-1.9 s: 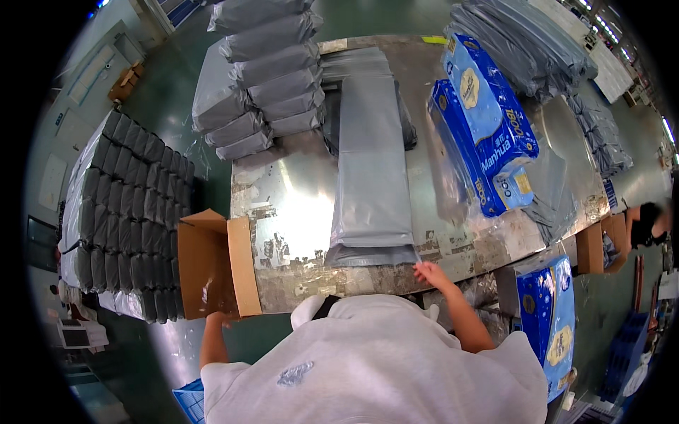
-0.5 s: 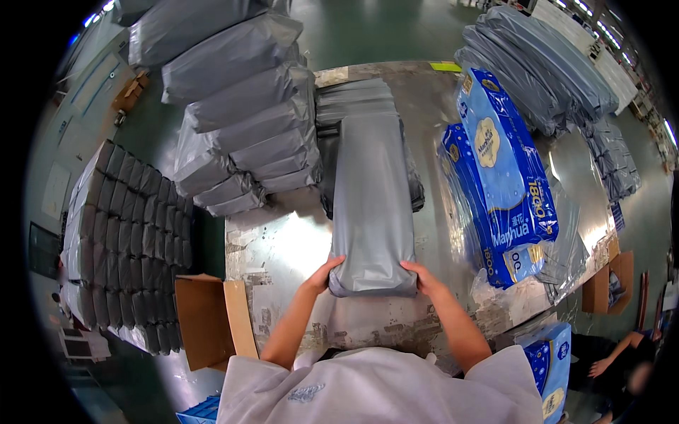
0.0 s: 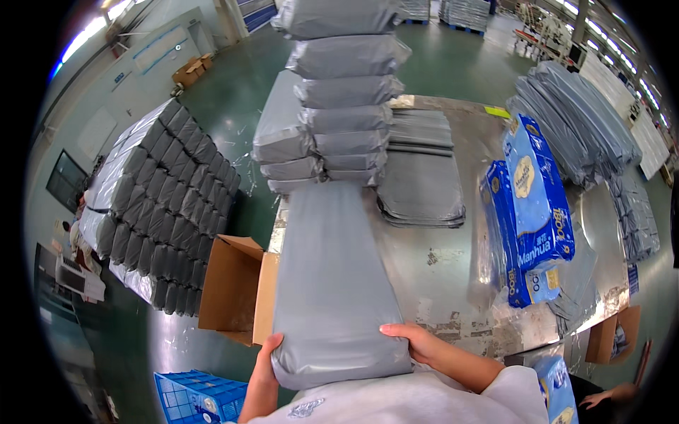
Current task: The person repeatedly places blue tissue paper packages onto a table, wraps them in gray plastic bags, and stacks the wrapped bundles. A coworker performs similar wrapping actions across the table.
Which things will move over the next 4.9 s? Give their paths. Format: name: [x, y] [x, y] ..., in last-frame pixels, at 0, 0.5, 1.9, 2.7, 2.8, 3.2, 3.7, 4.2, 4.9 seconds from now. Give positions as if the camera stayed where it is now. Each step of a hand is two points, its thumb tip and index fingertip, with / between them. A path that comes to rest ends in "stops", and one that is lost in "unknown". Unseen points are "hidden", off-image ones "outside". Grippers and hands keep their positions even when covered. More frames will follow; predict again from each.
gray wrapped bundle: [334, 286] [225, 116] [278, 112] stops
blue tissue pack: [536, 191] [536, 191] [523, 205] [420, 271] [415, 268] stops
gray plastic bag: [420, 189] [420, 189] [420, 189] [420, 189] [420, 189] [420, 177] [420, 179] [418, 180] [421, 253]
left hand: [278, 335]/[295, 327] [185, 171]/[204, 163] [402, 283]/[402, 279] [370, 266]/[370, 267] [372, 220]/[374, 209] [386, 211]/[390, 203] [384, 203]/[385, 199] [379, 216]/[378, 218] [375, 340]/[379, 336]
right hand: [382, 329]/[373, 323] [258, 132]/[261, 129] [538, 202]/[541, 198] [451, 271]/[447, 276] [461, 231]/[460, 241] [442, 213]/[441, 210] [452, 213]/[453, 210] [445, 229]/[446, 231] [426, 356]/[427, 351]

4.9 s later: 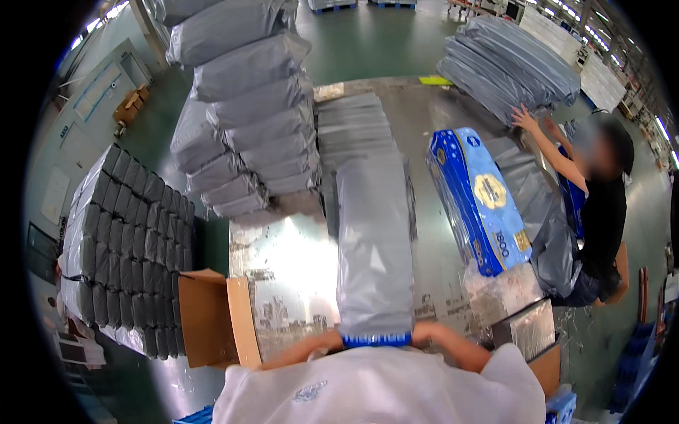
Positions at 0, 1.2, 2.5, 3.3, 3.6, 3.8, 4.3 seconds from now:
gray plastic bag: [375, 244] [371, 223] [371, 200] [241, 318] [140, 218] [136, 121] [179, 121]
left hand: [351, 341]/[354, 336] [264, 332]/[263, 330] [342, 245]/[348, 246] [236, 397]/[241, 376] [142, 309]/[148, 287] [109, 172]/[125, 163] [221, 256]/[225, 255]
right hand: [409, 343]/[409, 337] [415, 316]/[410, 318] [408, 244]/[404, 245] [302, 348]/[297, 329] [189, 244]/[193, 224] [164, 117]/[166, 131] [343, 232]/[343, 229]

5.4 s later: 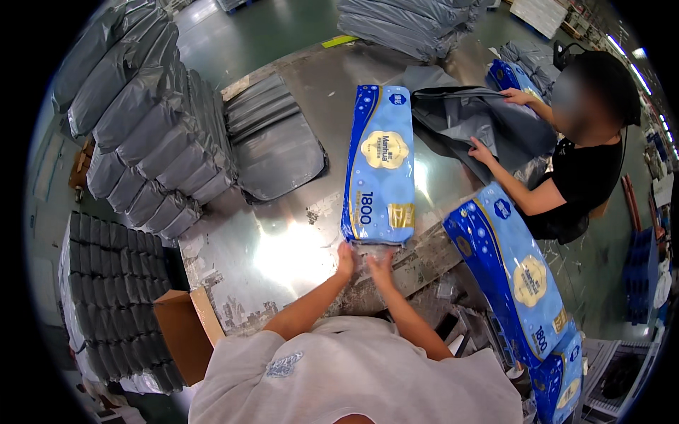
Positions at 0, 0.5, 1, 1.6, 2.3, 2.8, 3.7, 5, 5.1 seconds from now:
blue tissue pack: [380, 164] [384, 170] [365, 185] [353, 233] [327, 249] [327, 249] [327, 249] hidden hidden
gray plastic bag: [279, 159] [279, 159] [279, 159] [279, 159] [279, 159] [273, 149] [299, 201] [295, 204] [292, 208]
left hand: [348, 244]/[352, 242] [221, 318]/[214, 317] [268, 287]/[266, 273] [323, 254]/[328, 242] [265, 254]/[263, 250] [263, 190]/[259, 180] [294, 300]/[293, 300] [322, 294]/[322, 289] [342, 283]/[341, 274]
right hand: [374, 255]/[385, 247] [384, 269]/[390, 261] [374, 266]/[385, 267] [380, 257]/[377, 249] [347, 201]/[353, 204] [314, 149]/[315, 149] [372, 278]/[377, 277] [366, 273]/[367, 278] [365, 275]/[365, 280]

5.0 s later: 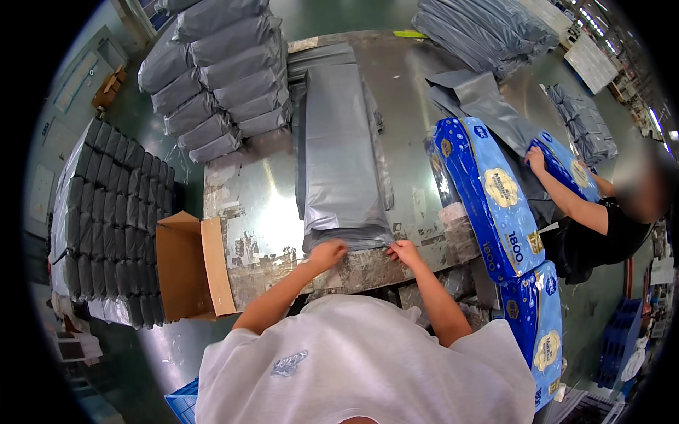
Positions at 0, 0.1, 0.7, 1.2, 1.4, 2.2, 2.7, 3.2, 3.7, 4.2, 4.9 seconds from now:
gray plastic bag: [343, 157] [338, 159] [340, 160] [337, 157] [337, 156] [338, 146] [336, 136] [310, 146] [164, 208] [126, 46] [150, 43]
blue tissue pack: [489, 197] [489, 197] [489, 197] [489, 197] [489, 197] [489, 197] [489, 197] [489, 197] [489, 197] [489, 197] [482, 181]
gray plastic bag: hidden hidden hidden hidden hidden hidden hidden hidden [301, 145] [301, 145] [333, 116]
left hand: [344, 253]/[344, 248] [366, 246]/[367, 237] [215, 305]/[212, 303] [275, 227]/[276, 225] [200, 230]/[200, 234] [298, 243]/[310, 232] [305, 191]/[307, 190] [272, 178]/[285, 185] [176, 323]/[182, 294] [96, 86]/[117, 73] [321, 211]/[322, 192]
right hand: [390, 244]/[389, 249] [388, 244]/[386, 251] [391, 248]/[388, 250] [390, 228]/[368, 225] [403, 236]/[382, 228] [391, 229]/[386, 224] [373, 179]/[375, 176] [351, 177]/[349, 187] [229, 240]/[233, 216] [154, 24]/[158, 30] [507, 172]/[522, 174]

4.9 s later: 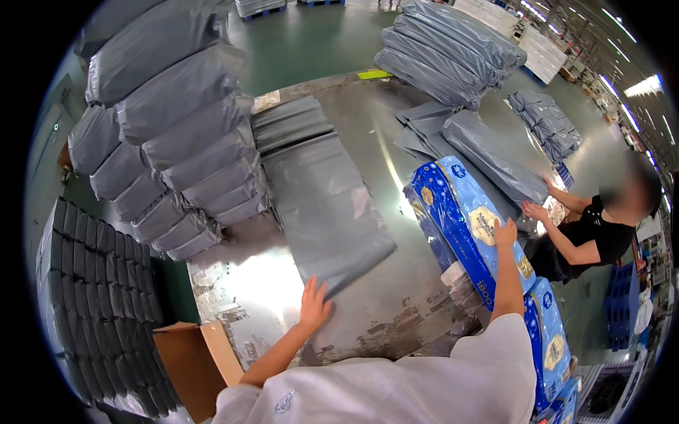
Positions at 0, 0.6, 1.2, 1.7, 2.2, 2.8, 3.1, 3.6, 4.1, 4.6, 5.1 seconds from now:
blue tissue pack: [470, 228] [428, 243] [423, 250] [347, 322] [352, 341] [352, 341] [352, 341] [352, 341] hidden hidden hidden
gray plastic bag: [327, 212] [338, 217] [316, 207] [321, 196] [323, 211] [326, 223] [326, 210] [342, 299] [344, 280] stops
left hand: [327, 302]/[324, 284] [357, 291]/[351, 283] [335, 271]/[326, 252] [298, 254]/[298, 235] [312, 291]/[308, 270] [302, 277]/[298, 272] [304, 279]/[302, 278] [324, 392]/[322, 390] [313, 384]/[309, 393] [393, 364]/[392, 361] [242, 388]/[241, 389]
right hand: [496, 219]/[510, 217] [430, 265]/[446, 236] [458, 248]/[445, 243] [384, 339]/[379, 332] [369, 255]/[368, 252] [382, 270]/[381, 266] [378, 277]/[380, 276] [396, 379]/[399, 374] [400, 367]/[411, 363] [397, 366]/[389, 366] [406, 359]/[404, 364]

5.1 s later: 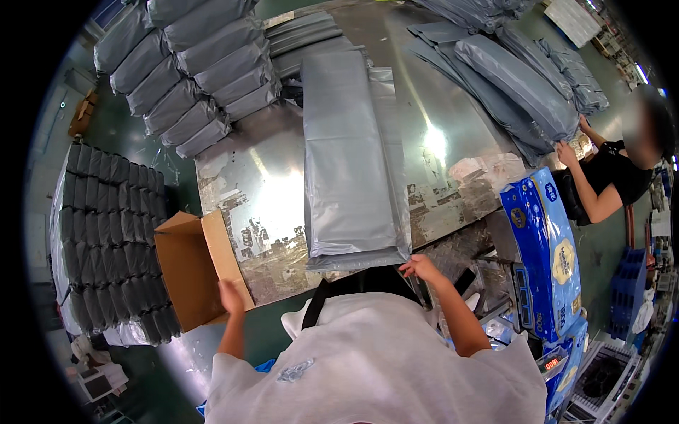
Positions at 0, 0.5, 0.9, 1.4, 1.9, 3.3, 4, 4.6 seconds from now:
gray plastic bag: [350, 159] [344, 152] [346, 147] [341, 140] [316, 169] [110, 39] hidden hidden
gray plastic bag: [393, 159] [393, 159] [393, 159] [393, 159] [393, 159] [365, 190] [329, 67] [333, 71]
blue tissue pack: [546, 252] [546, 252] [546, 252] [546, 252] [546, 252] [546, 252] [546, 252] [468, 133]
left hand: [235, 283]/[235, 284] [302, 246]/[322, 233] [304, 253]/[314, 245] [315, 197]/[319, 198] [271, 218]/[282, 210] [287, 216]/[289, 209] [345, 141]/[342, 124] [338, 151]/[340, 134]
right hand: [409, 261]/[407, 267] [399, 245]/[377, 244] [407, 236]/[403, 227] [388, 185]/[386, 184] [374, 210]/[366, 212] [359, 135]/[363, 118] [342, 4]/outside [485, 150]/[500, 142]

